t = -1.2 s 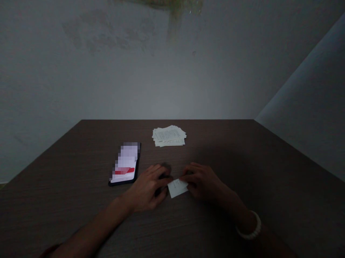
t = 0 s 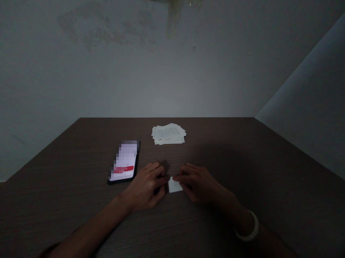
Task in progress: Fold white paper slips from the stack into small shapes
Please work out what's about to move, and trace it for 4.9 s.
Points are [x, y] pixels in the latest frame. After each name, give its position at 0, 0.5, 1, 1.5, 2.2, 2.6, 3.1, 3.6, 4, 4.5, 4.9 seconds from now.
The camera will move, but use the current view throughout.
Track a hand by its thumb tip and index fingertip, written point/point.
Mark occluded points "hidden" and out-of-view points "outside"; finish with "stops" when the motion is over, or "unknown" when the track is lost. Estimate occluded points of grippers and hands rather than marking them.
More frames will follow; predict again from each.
white paper slip: [176, 185] [176, 185] [178, 183] [178, 183] [175, 171] [174, 173] [175, 177] [177, 180] stops
left hand: [165, 186]/[171, 183] [165, 184]/[172, 182] [165, 186]/[171, 182] [171, 193]/[169, 183] [169, 189]/[166, 179] [168, 189]/[173, 188] [167, 189]/[173, 190] stops
right hand: [182, 183]/[174, 182] [182, 184]/[173, 182] [192, 179]/[186, 179] [190, 178]/[188, 180] [182, 176]/[185, 179] [181, 173]/[185, 176] [182, 182]/[177, 181] [180, 188]/[176, 178] [180, 188]/[175, 173] stops

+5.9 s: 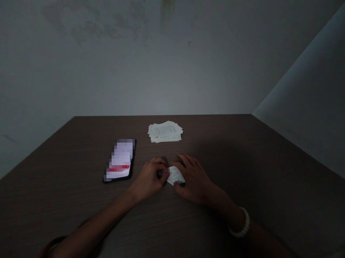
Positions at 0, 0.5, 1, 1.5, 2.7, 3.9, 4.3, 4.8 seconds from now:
right hand: [176, 184]/[173, 166] [176, 184]/[173, 165] [176, 184]/[172, 166] [176, 185]/[173, 174] stops

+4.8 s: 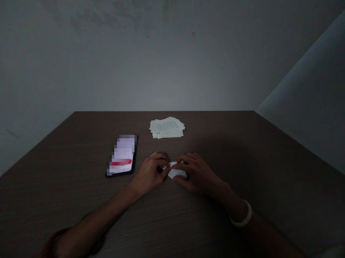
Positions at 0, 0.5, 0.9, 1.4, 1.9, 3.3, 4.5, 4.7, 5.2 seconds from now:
left hand: [171, 168]/[171, 170] [171, 168]/[171, 169] [171, 168]/[171, 171] [167, 168]/[171, 170] [163, 179]/[173, 181] [157, 173]/[162, 174] [160, 176]/[167, 178] [160, 178]/[171, 173] [160, 177]/[174, 172]
right hand: [176, 179]/[173, 171] [176, 179]/[172, 171] [176, 179]/[172, 172] [174, 178]/[173, 170] [174, 179]/[173, 169] [176, 180]/[168, 179] [177, 178]/[174, 177] stops

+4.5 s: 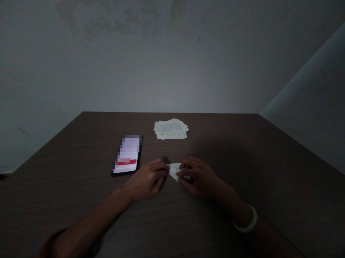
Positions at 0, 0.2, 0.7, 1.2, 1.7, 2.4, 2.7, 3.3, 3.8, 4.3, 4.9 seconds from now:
white paper slip: [176, 171] [176, 171] [176, 172] [176, 171] [175, 171] [179, 170] [178, 169] [176, 164] [176, 173] stops
left hand: [164, 176]/[171, 178] [164, 178]/[175, 174] [164, 178]/[178, 172] [162, 175]/[170, 179] [163, 175]/[170, 179] [168, 175]/[169, 178] [170, 174]/[172, 174] [166, 166]/[166, 168] [162, 170]/[172, 167] [169, 183]/[172, 174] [167, 180]/[173, 179]
right hand: [181, 179]/[178, 178] [180, 178]/[179, 178] [180, 179]/[179, 177] [182, 179]/[177, 175] [182, 181]/[172, 181] [185, 168]/[182, 157] [185, 170]/[182, 159] [184, 166]/[183, 161] [187, 177]/[183, 177] [184, 180]/[178, 173] [180, 179]/[182, 180]

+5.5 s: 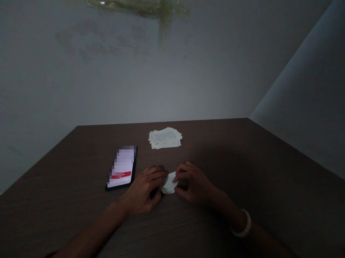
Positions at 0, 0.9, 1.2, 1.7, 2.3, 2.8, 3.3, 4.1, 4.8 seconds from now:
left hand: [159, 192]/[167, 190] [160, 191]/[166, 191] [160, 189]/[167, 186] [165, 194]/[171, 190] [164, 190]/[167, 192] [166, 183]/[169, 185] [168, 179]/[171, 181] [166, 183]/[169, 184] [162, 188]/[164, 191]

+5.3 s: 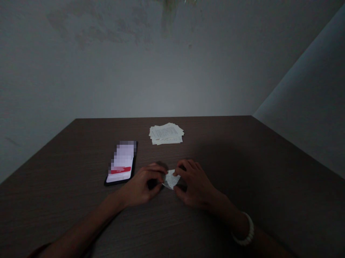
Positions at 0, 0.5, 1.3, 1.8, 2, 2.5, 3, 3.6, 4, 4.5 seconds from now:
left hand: [161, 184]/[165, 188] [166, 183]/[170, 183] [170, 178]/[170, 181] [170, 177]/[172, 179] [170, 178]/[172, 179] stops

